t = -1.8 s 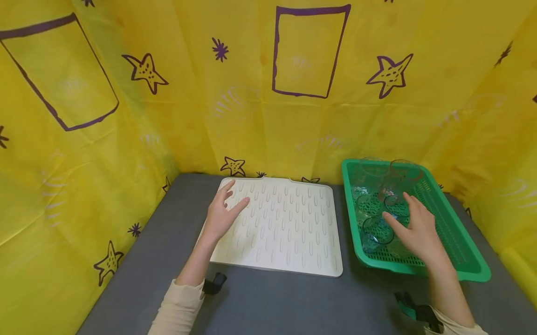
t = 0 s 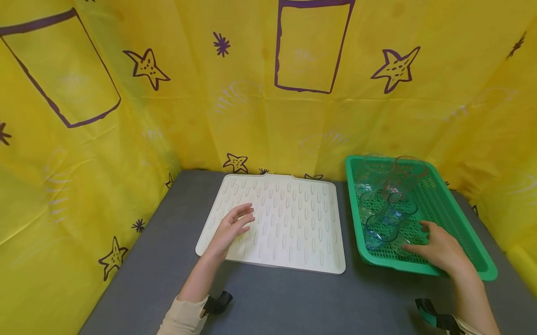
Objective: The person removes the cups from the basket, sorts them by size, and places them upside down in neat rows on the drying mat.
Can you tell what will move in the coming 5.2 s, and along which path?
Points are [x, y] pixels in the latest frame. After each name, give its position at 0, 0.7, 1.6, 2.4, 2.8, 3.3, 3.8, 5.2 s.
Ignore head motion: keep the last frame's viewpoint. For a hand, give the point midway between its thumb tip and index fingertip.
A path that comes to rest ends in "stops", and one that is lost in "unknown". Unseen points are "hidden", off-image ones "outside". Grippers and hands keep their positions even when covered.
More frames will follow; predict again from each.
small yellow-green glass cup: [409, 238] [418, 233] [405, 209] [359, 208] [342, 213] [325, 219] [317, 225] [306, 234]
left hand: [249, 212] [250, 213] [256, 211] [268, 212] [277, 214] [290, 219] [297, 223] [299, 232]
right hand: [413, 234] [419, 230] [415, 201] [363, 201] [344, 207] [325, 214] [314, 222] [301, 233]

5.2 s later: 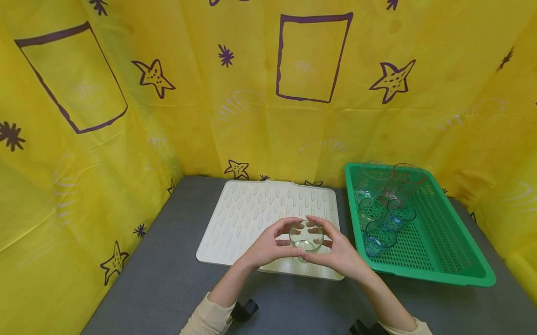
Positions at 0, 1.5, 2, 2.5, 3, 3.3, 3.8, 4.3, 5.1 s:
small yellow-green glass cup: [306, 238] [303, 230] [305, 235] [305, 242] [306, 243] [305, 241] [301, 234] [300, 234] [293, 232]
left hand: [300, 236] [292, 224] [293, 230] [294, 236] [293, 237] [291, 235] [284, 228] [283, 228] [269, 228]
right hand: [302, 237] [306, 236] [306, 242] [302, 248] [304, 245] [305, 241] [305, 235] [304, 236] [298, 232]

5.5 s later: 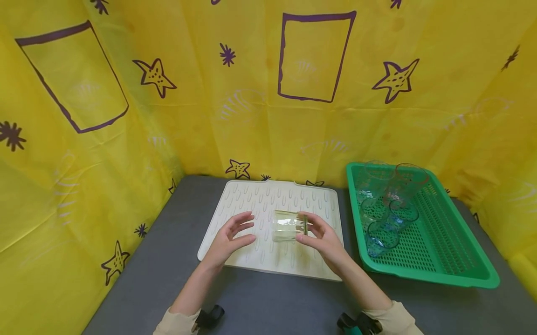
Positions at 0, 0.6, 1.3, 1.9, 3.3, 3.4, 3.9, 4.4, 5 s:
small yellow-green glass cup: [289, 226] [279, 219] [271, 211] [265, 204] [253, 191] [252, 191] stops
left hand: [249, 227] [216, 226] [204, 234] [205, 236] stops
right hand: [295, 226] [283, 218] [275, 208] [265, 200] [251, 185] [251, 185] [250, 184] [244, 184] [245, 187]

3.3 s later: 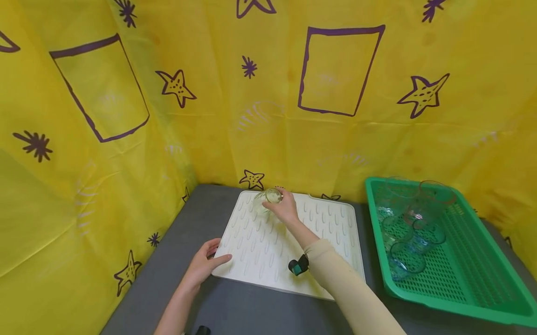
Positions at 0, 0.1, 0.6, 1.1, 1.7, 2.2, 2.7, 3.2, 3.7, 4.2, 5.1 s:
right hand: [266, 196] [266, 196] [265, 195] [259, 195] [260, 197] [265, 202] [277, 207] [303, 216] [353, 218] [404, 231] [409, 255]

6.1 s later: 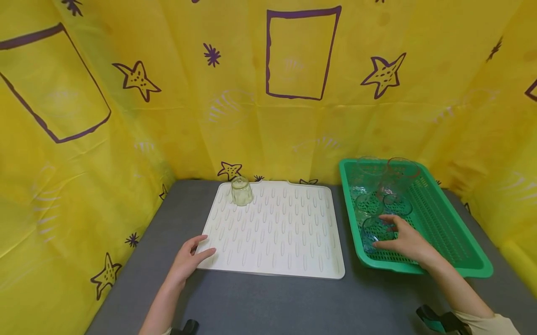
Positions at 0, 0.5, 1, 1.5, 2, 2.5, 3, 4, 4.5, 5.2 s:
small blue glass cup: [377, 234] [378, 234] [381, 231] [386, 224] [378, 218] [352, 221] [331, 227] [309, 244] [306, 247] [300, 244]
left hand: [206, 245] [205, 245] [209, 241] [227, 236] [247, 235] [266, 233] [280, 234] [300, 245] [302, 248] [297, 243]
right hand: [375, 232] [378, 230] [383, 226] [386, 219] [381, 211] [353, 213] [330, 221] [306, 239] [302, 243] [306, 240]

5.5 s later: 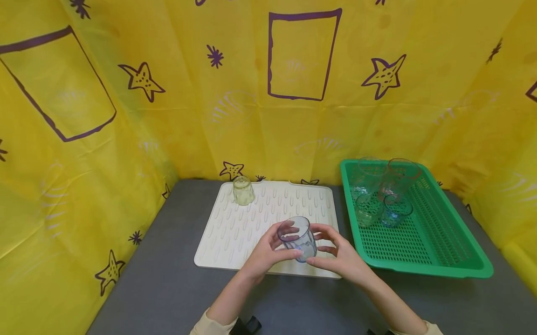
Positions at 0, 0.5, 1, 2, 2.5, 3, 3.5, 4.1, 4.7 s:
small blue glass cup: [299, 239] [299, 239] [301, 243] [304, 254] [302, 251] [299, 244] [298, 244] [291, 241] [285, 226]
left hand: [294, 238] [294, 239] [292, 239] [291, 250] [288, 246] [284, 240] [283, 241] [263, 240] [221, 235]
right hand: [306, 244] [302, 244] [303, 249] [302, 258] [302, 252] [304, 245] [302, 247] [294, 239] [288, 223]

